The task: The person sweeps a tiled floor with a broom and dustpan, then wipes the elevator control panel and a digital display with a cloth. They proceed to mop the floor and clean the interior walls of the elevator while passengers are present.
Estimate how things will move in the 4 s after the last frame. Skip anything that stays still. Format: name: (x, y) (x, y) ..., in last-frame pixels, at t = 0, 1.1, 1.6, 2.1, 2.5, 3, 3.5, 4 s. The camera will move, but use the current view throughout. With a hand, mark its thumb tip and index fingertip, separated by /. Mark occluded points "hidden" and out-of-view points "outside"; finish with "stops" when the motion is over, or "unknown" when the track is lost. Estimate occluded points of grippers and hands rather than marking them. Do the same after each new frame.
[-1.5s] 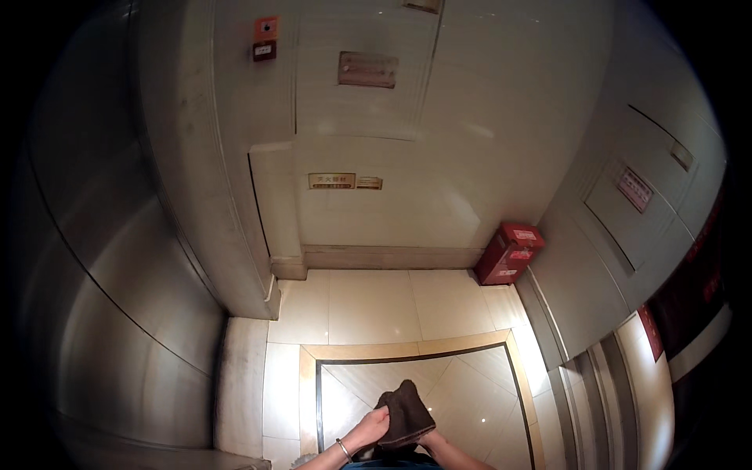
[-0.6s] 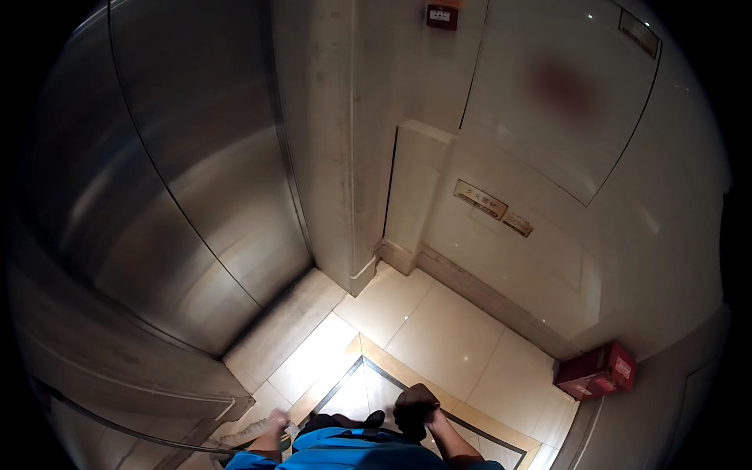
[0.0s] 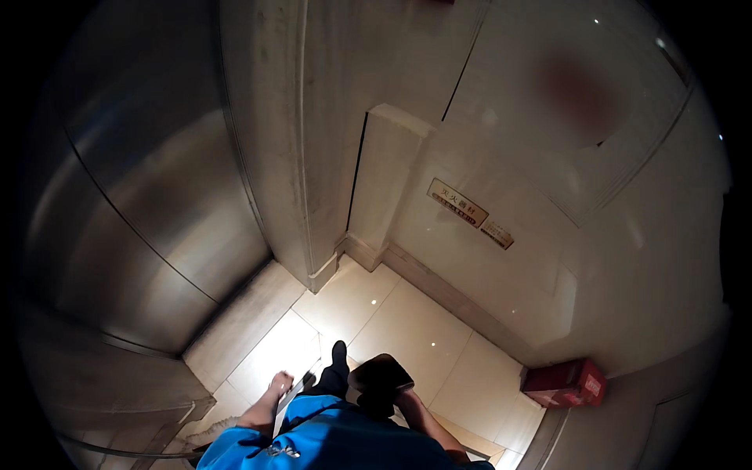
dark brown cleaning cloth: (381, 382) (421, 129) (348, 165) (404, 127) (410, 134) (439, 164) (425, 149) (413, 139)
left hand: (293, 376)/(290, 381) (424, 161)/(411, 160) (421, 164)/(407, 164) (422, 180)/(409, 176) (414, 169)/(405, 162) (417, 179)/(406, 177) (412, 181)/(402, 175) (415, 164)/(413, 160)
right hand: (371, 391)/(375, 386) (417, 127)/(420, 121) (349, 158)/(351, 160) (396, 121)/(399, 117) (405, 137)/(404, 131) (454, 162)/(452, 164) (429, 146)/(433, 146) (401, 127)/(407, 127)

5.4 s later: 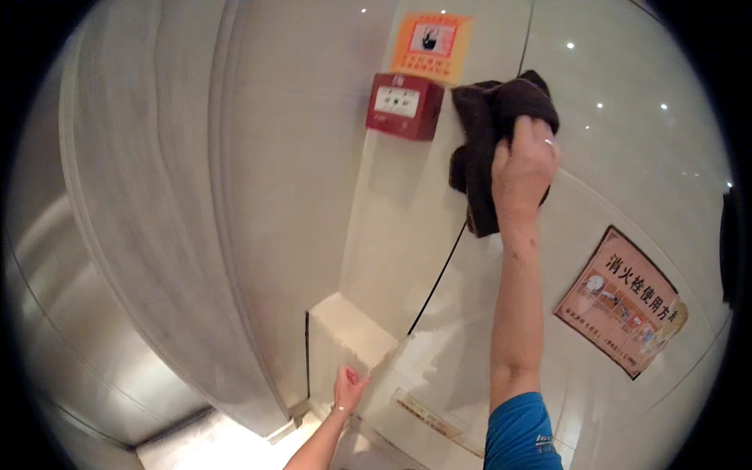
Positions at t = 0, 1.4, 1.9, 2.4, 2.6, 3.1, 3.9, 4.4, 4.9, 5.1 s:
dark brown cleaning cloth: (493, 135) (292, 407) outside hidden hidden hidden hidden hidden hidden hidden
left hand: (371, 375)/(354, 373) outside outside unknown
right hand: (510, 144)/(515, 136) (289, 392)/(286, 384) outside unknown

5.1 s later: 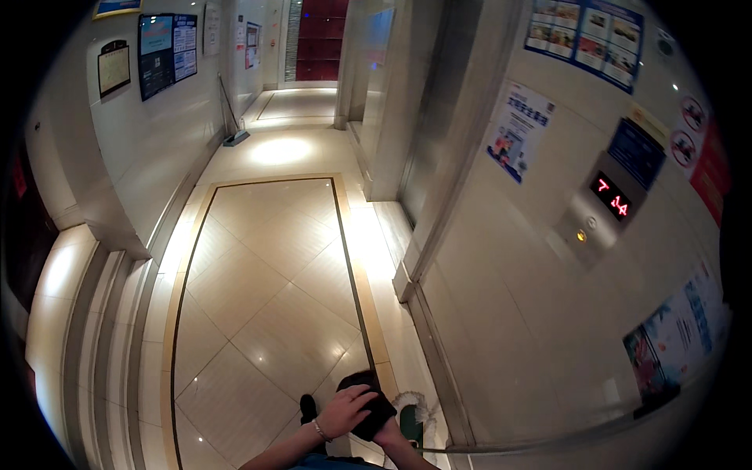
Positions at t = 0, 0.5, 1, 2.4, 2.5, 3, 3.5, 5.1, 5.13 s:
dark brown cleaning cloth: (369, 404) (369, 277) (352, 197) (365, 122) (363, 113) (370, 94) (386, 84) (379, 83) (379, 84)
left hand: (369, 412)/(376, 394) (324, 274)/(326, 269) (293, 261)/(292, 263) (303, 183)/(303, 184) (299, 180)/(299, 182) (312, 156)/(311, 159) (370, 81)/(372, 82) (374, 70)/(379, 70) (374, 70)/(379, 70)
right hand: (381, 398)/(363, 392) (378, 280)/(365, 278) (353, 189)/(345, 190) (363, 123)/(366, 118) (362, 112)/(364, 109) (370, 92)/(372, 92) (386, 82)/(388, 82) stops

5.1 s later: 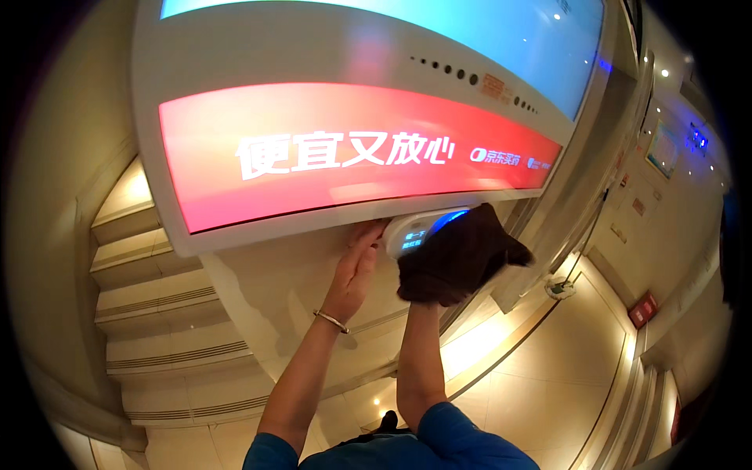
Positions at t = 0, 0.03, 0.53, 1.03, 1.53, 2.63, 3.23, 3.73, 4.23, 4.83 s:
dark brown cleaning cloth: (458, 257) (444, 263) (417, 266) (393, 269) (463, 196) (257, 37) (585, 74) (490, 242) (457, 258) (441, 253)
left hand: (372, 251)/(382, 226) (367, 253)/(378, 223) (312, 264)/(330, 239) (262, 294)/(278, 288) (208, 283)/(197, 258) (177, 255)/(166, 231) (157, 269)/(146, 241) (172, 256)/(186, 227) (399, 244)/(374, 209) (396, 241)/(365, 212)
right hand: (423, 244)/(429, 241) (413, 252)/(419, 248) (380, 264)/(384, 248) (349, 265)/(343, 260) (450, 167)/(447, 154) (231, 60)/(206, 6) (571, 56)/(584, 47) (486, 220)/(484, 207) (435, 227)/(457, 211) (410, 241)/(432, 225)

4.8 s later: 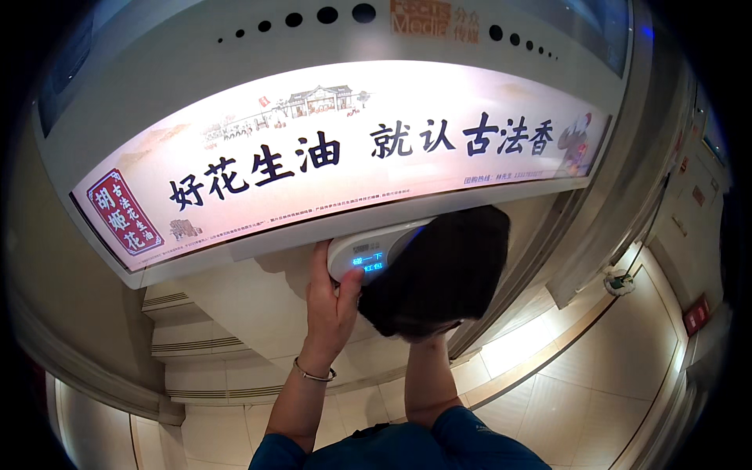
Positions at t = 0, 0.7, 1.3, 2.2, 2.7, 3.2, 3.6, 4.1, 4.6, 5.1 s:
dark brown cleaning cloth: (437, 274) (414, 302) (453, 278) (405, 333) (330, 297) (444, 330) (416, 281) (492, 263) (482, 388) outside
left hand: (359, 267)/(329, 231) (363, 267)/(338, 231) (377, 267)/(344, 228) (381, 265)/(351, 236) (325, 287)/(329, 251) (353, 259)/(328, 224) (313, 265)/(298, 241) (300, 268)/(272, 239) (278, 242)/(270, 227) (502, 416)/(502, 413)
right hand: (399, 259)/(426, 239) (385, 288)/(404, 270) (430, 234)/(459, 213) (391, 339)/(408, 301) (326, 307)/(335, 293) (432, 304)/(445, 275) (417, 283)/(399, 259) (482, 258)/(480, 241) (490, 375)/(483, 367) outside

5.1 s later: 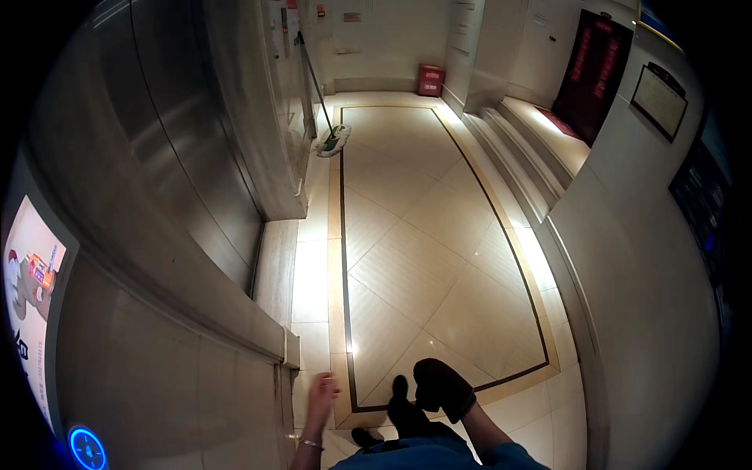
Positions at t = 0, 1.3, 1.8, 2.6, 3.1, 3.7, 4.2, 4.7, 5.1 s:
dark brown cleaning cloth: (443, 389) (421, 184) (351, 137) (338, 99) (327, 95) (324, 93) (350, 81) (374, 66) (388, 52)
green and white dust mop: (334, 140) (334, 140) (334, 140) (334, 140) (334, 140) (336, 139) (344, 125) (370, 108) (381, 89)
left hand: (330, 379)/(330, 374) (406, 162)/(408, 168) (351, 132)/(349, 135) (337, 95)/(335, 100) (324, 87)/(314, 88) (316, 90)/(316, 94) (339, 78)/(341, 79) (367, 61)/(366, 63) (384, 47)/(382, 50)
right hand: (424, 392)/(428, 385) (442, 197)/(440, 198) (448, 204)/(451, 206) (417, 133)/(417, 135) (386, 85)/(386, 88) (374, 91)/(374, 94) (401, 93)/(400, 95) (402, 66)/(401, 67) (384, 30)/(380, 27)

